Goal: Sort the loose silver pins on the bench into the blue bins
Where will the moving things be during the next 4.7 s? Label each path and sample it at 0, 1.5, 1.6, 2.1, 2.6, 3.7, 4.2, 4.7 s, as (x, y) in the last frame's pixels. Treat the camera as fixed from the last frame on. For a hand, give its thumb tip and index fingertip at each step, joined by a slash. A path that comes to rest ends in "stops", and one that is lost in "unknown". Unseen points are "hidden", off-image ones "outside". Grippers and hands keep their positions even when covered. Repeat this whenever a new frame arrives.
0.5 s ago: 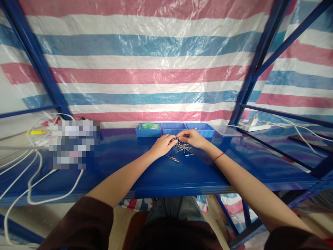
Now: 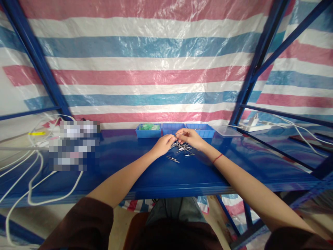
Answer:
silver pin: hidden hidden hidden (177, 144) (177, 140) (175, 135) hidden hidden
left hand: (176, 139)/(177, 141) (175, 144)/(176, 142) (175, 145)/(176, 142) (175, 145)/(176, 142) (177, 145)/(177, 143) (173, 137)/(174, 135) (174, 139)/(171, 132) (174, 141)/(174, 136)
right hand: (176, 136)/(177, 136) (180, 148)/(177, 147) (180, 147)/(177, 147) (179, 146)/(177, 148) (178, 139)/(178, 141) (178, 135)/(178, 137) (196, 127)/(196, 132) (189, 141)/(188, 143)

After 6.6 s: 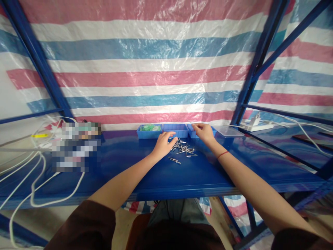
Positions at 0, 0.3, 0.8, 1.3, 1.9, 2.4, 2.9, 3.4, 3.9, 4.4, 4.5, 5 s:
silver pin: hidden hidden hidden (181, 138) (178, 135) (182, 128) hidden hidden hidden hidden hidden hidden
silver pin: hidden hidden hidden hidden hidden hidden hidden hidden hidden (183, 141) (182, 141) (176, 138)
left hand: (177, 139)/(176, 134) (175, 139)/(177, 135) (176, 141)/(177, 137) (179, 143)/(181, 142) (179, 139)/(180, 139) (178, 139)/(177, 133) (177, 139)/(178, 138) (178, 140)/(178, 140) (178, 142)/(179, 140) (178, 143)/(180, 140) (178, 144)/(180, 140) (178, 142)/(180, 143)
right hand: (192, 126)/(191, 129) (196, 131)/(195, 131) (195, 148)/(194, 149) (182, 139)/(182, 139) (178, 137)/(177, 136) (187, 130)/(186, 132) (192, 143)/(189, 143) (189, 147)/(185, 148) (190, 148)/(185, 148) (187, 148)/(188, 148) (187, 146)/(187, 147) (178, 139)/(177, 139)

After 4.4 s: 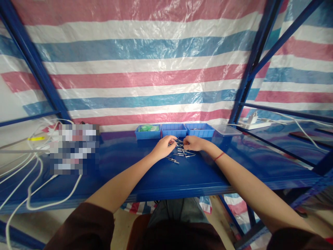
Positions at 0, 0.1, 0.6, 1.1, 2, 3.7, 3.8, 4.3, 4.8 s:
silver pin: (181, 141) (180, 141) (173, 138) (175, 138) (175, 130) hidden hidden hidden hidden
left hand: (176, 143)/(177, 140) (176, 144)/(177, 140) (175, 142)/(177, 143) (177, 142)/(178, 141) (175, 139)/(173, 134) (173, 141)/(174, 137) (169, 140)/(172, 137) (169, 144)/(172, 144) (172, 136)/(172, 134)
right hand: (185, 148)/(185, 148) (184, 146)/(185, 147) (175, 139)/(174, 139) (174, 137)/(175, 139) (179, 132)/(179, 136) unknown

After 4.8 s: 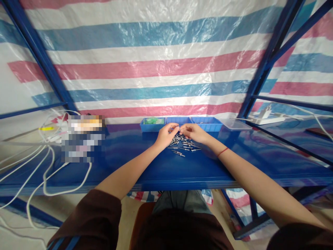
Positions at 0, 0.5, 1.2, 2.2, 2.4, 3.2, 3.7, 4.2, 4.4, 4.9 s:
silver pin: (180, 129) (180, 128) (195, 116) hidden hidden hidden hidden hidden hidden hidden
left hand: (178, 129)/(179, 127) (179, 128)/(179, 128) (175, 129)/(175, 126) (180, 136)/(181, 135) (181, 134)/(180, 135) (182, 132)/(182, 133) (178, 129)/(177, 128) (179, 131)/(180, 130) (179, 131)/(181, 131) (180, 133)/(181, 133)
right hand: (180, 132)/(180, 133) (178, 132)/(179, 134) (196, 116)/(196, 119) (184, 132)/(182, 134) (181, 130)/(180, 129) (180, 128)/(180, 129) (181, 128)/(180, 129) (205, 117)/(201, 121) (195, 124)/(195, 127) (188, 136)/(189, 137)

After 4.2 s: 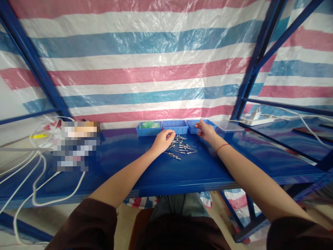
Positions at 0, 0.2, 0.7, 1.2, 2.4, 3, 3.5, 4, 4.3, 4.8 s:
silver pin: hidden hidden (181, 136) (176, 131) (176, 128) (203, 119) hidden hidden hidden hidden
silver pin: hidden hidden hidden hidden hidden hidden (179, 136) (176, 133) (175, 131) (175, 129)
right hand: (199, 120)/(196, 124) (189, 127)/(190, 130) (184, 139)/(184, 140) (177, 132)/(178, 132) (178, 128)/(179, 128) (200, 118)/(201, 118) (181, 138)/(181, 139) (180, 133)/(179, 136) (175, 133)/(176, 136) (177, 131)/(177, 131)

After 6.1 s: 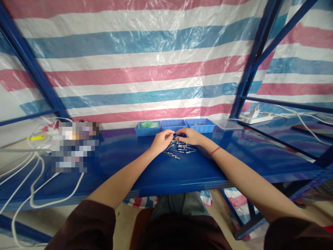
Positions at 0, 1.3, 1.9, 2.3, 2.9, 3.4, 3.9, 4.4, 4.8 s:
silver pin: (175, 135) (173, 132) (173, 130) (172, 129) (182, 124) hidden hidden hidden hidden
left hand: (172, 136)/(175, 133) (173, 135)/(175, 137) (175, 133)/(175, 134) (171, 131)/(171, 130) (172, 131)/(169, 125) (168, 130)/(168, 127) (169, 131)/(170, 130) stops
right hand: (178, 138)/(175, 135) (173, 131)/(172, 130) (173, 130)/(172, 130) (175, 130)/(172, 129) (182, 123)/(180, 126) (175, 145)/(179, 146) (173, 147)/(173, 148) (173, 132)/(174, 134) (172, 133)/(172, 135)

